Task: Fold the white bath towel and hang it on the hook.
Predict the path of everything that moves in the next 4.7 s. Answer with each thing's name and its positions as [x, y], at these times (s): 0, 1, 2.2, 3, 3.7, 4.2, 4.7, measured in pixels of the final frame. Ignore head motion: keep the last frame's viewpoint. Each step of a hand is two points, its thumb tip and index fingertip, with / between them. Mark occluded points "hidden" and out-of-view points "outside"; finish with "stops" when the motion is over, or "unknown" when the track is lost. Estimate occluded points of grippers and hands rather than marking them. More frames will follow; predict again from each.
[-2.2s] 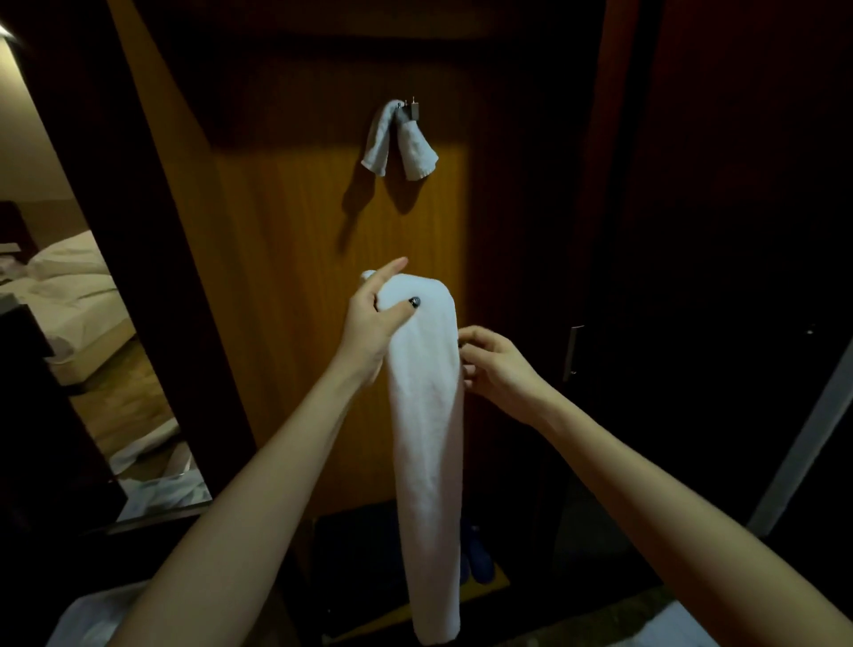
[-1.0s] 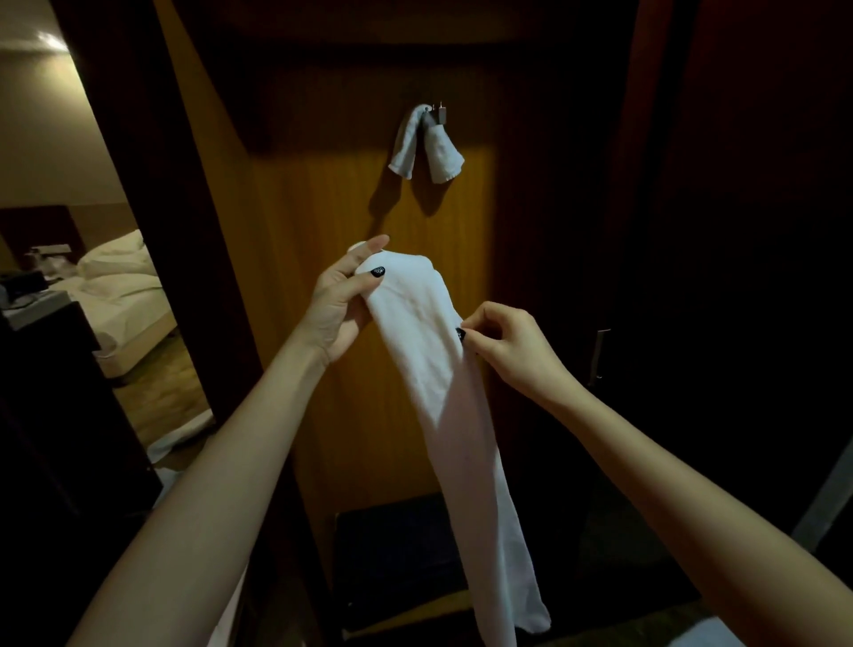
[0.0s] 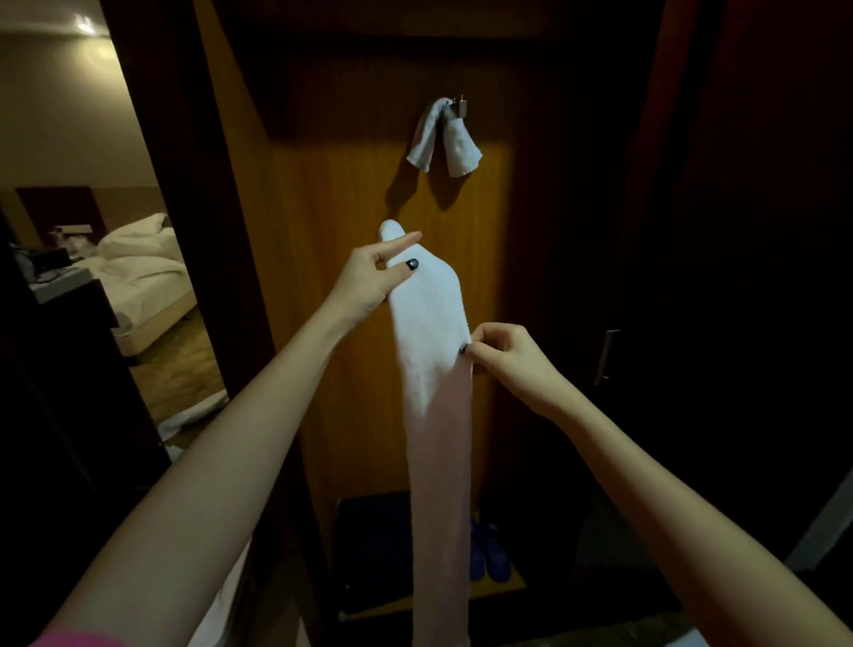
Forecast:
smooth white bath towel: [437, 414] [449, 423] [416, 386] [447, 404] [412, 393] [415, 436] [434, 439]
left hand: [414, 262]/[417, 233] [444, 331]/[451, 308] [415, 260]/[427, 232] [382, 268]/[389, 242] [384, 270]/[396, 238] [401, 295]/[406, 269] [411, 361]/[418, 340]
right hand: [462, 347]/[468, 362] [485, 304]/[489, 305] [436, 350]/[420, 352] [463, 350]/[450, 337] [431, 349]/[433, 367] [443, 349]/[441, 356] [444, 361]/[448, 369]

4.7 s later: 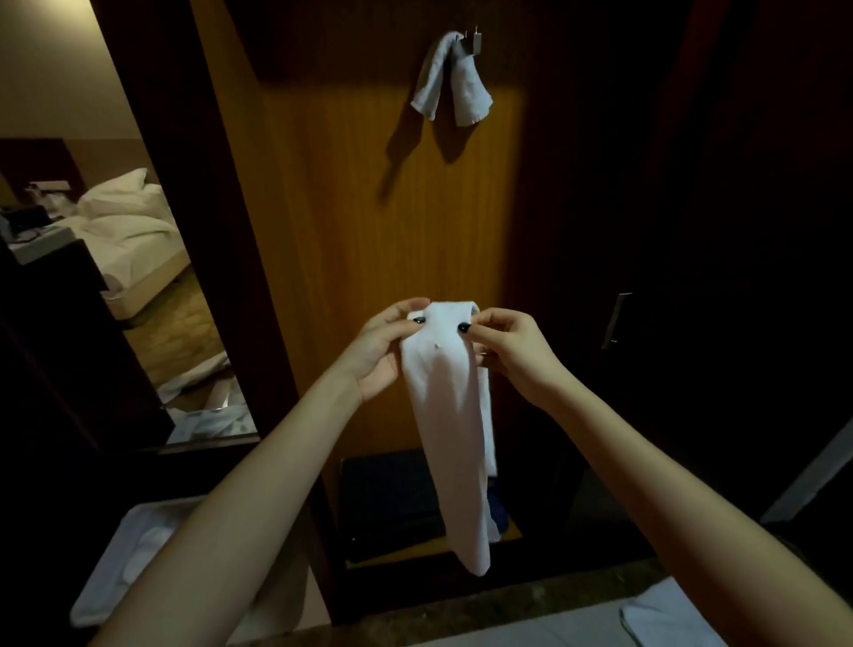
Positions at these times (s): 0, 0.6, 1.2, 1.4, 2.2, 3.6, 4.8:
smooth white bath towel: [449, 407] [434, 350] [441, 327] [439, 342] [456, 328] [508, 159] [445, 35]
left hand: [424, 327]/[431, 304] [425, 237]/[424, 203] [428, 226]/[424, 192] [423, 227]/[419, 194] [402, 217]/[397, 182] [413, 149]/[385, 120] [381, 60]/[379, 48]
right hand: [460, 327]/[465, 336] [456, 325]/[453, 319] [455, 324]/[450, 346] [444, 326]/[451, 351] [481, 300]/[483, 296] [567, 147]/[544, 148] [497, 46]/[484, 40]

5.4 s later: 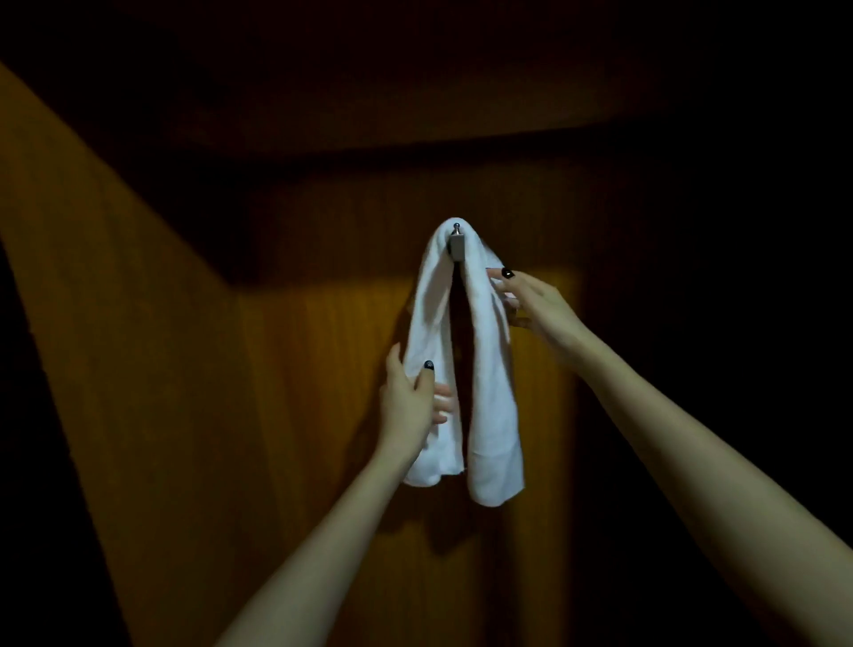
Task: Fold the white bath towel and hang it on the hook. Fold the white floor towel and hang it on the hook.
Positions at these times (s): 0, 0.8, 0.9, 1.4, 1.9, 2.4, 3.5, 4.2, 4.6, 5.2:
smooth white bath towel: [482, 347] [462, 367] [460, 368] [471, 362] [470, 358] [471, 361] [473, 358] [493, 482] stops
left hand: [424, 361]/[398, 337] [460, 343]/[443, 344] [446, 344]/[435, 350] [436, 392]/[432, 385] [457, 421]/[439, 389] [475, 552]/[476, 506] [509, 460]/[479, 421] outside outside outside
right hand: [497, 277]/[482, 288] [476, 341]/[477, 316] [470, 338]/[468, 337] [478, 346]/[482, 349] [489, 430]/[494, 390] [554, 642]/[567, 583] [592, 533]/[604, 483] outside unknown

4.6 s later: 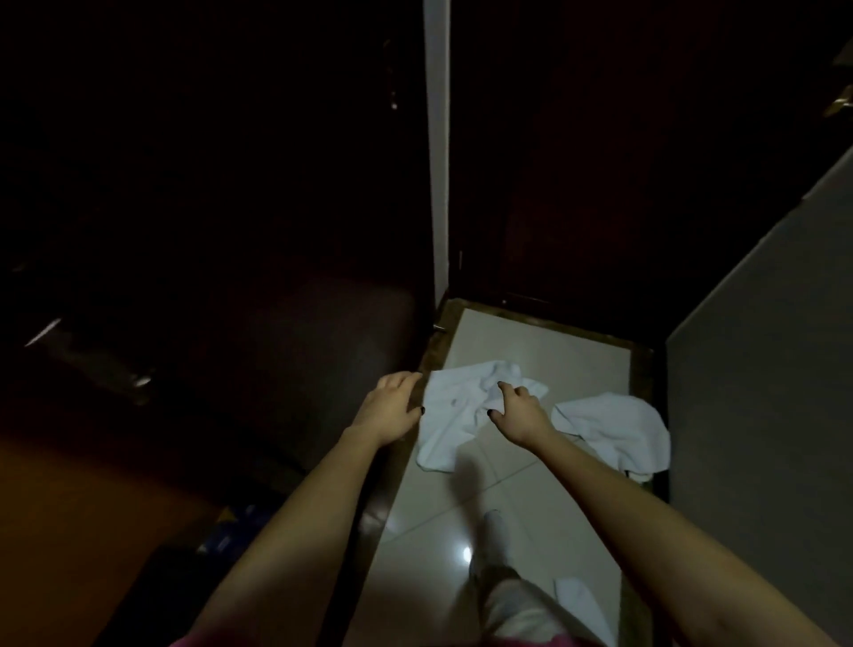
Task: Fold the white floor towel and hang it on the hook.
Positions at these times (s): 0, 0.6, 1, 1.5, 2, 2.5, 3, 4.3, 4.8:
textured white floor towel: [469, 400] [469, 400] [469, 400] [466, 399] [448, 365] [444, 288] [403, 262] outside outside
left hand: [420, 406]/[419, 368] [452, 377]/[439, 366] [438, 418]/[422, 408] [432, 419]/[422, 413] [428, 356]/[426, 350] [414, 265]/[416, 259] [367, 245]/[353, 254] outside outside
right hand: [490, 411]/[502, 384] [490, 373]/[494, 357] [457, 400]/[456, 386] [453, 387]/[454, 389] [464, 335]/[467, 340] [486, 221]/[487, 226] [389, 169]/[410, 182] outside outside

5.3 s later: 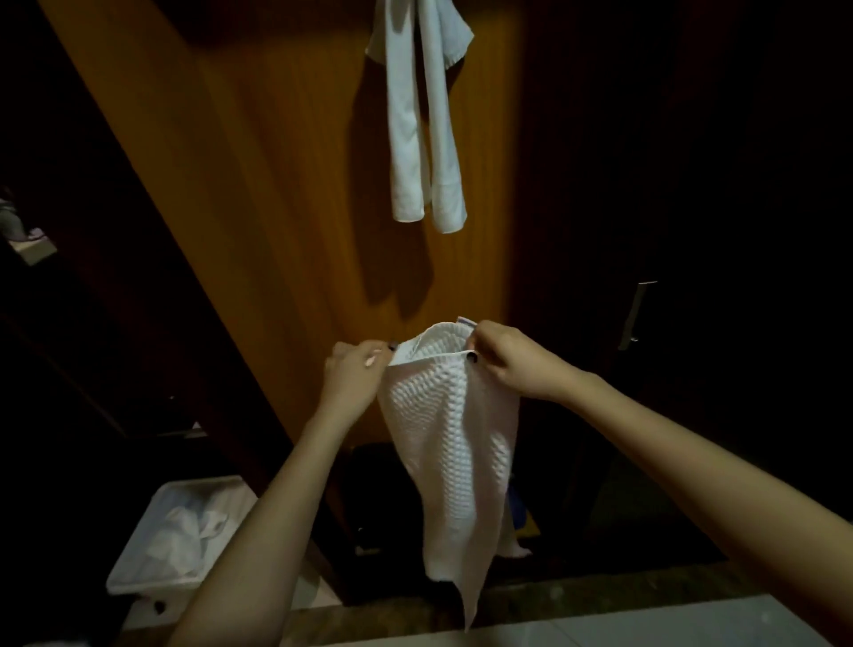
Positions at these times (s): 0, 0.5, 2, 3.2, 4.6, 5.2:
textured white floor towel: [456, 447] [544, 459] [537, 459] [503, 407] stops
left hand: [390, 344]/[386, 343] [517, 363]/[503, 365] [531, 342]/[515, 350] [483, 319]/[488, 321] [547, 290]/[514, 288] [489, 244]/[446, 249]
right hand: [472, 354]/[473, 355] [541, 359]/[533, 353] [570, 348]/[572, 342] [557, 292]/[552, 283] [568, 290]/[565, 292] [538, 238]/[544, 241]

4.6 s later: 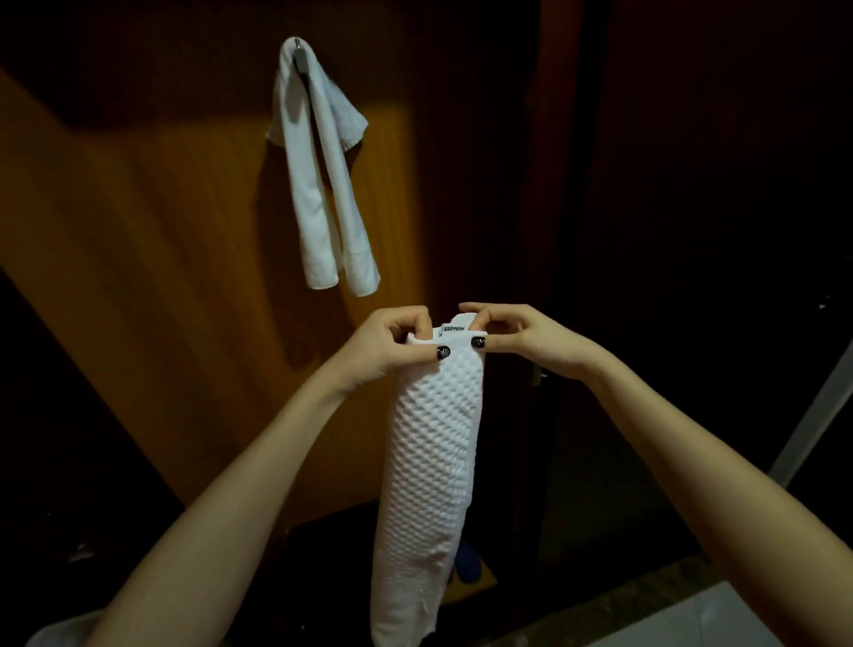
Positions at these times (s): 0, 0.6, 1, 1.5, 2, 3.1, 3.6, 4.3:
textured white floor towel: [429, 474] [427, 472] [426, 418] [419, 406] [382, 400] [383, 386] [373, 373] [401, 439]
left hand: [451, 350]/[422, 351] [394, 313]/[355, 321] [401, 345]/[386, 322] [397, 309]/[392, 293] [352, 285]/[348, 268] [338, 272]/[327, 252] [330, 248]/[331, 230] [346, 330]/[353, 321]
right hand: [473, 345]/[470, 346] [439, 303]/[444, 305] [433, 260]/[434, 260] [451, 237]/[470, 245] [415, 353]/[424, 345] [426, 338]/[436, 351] [402, 331]/[406, 341] [387, 290]/[388, 305]

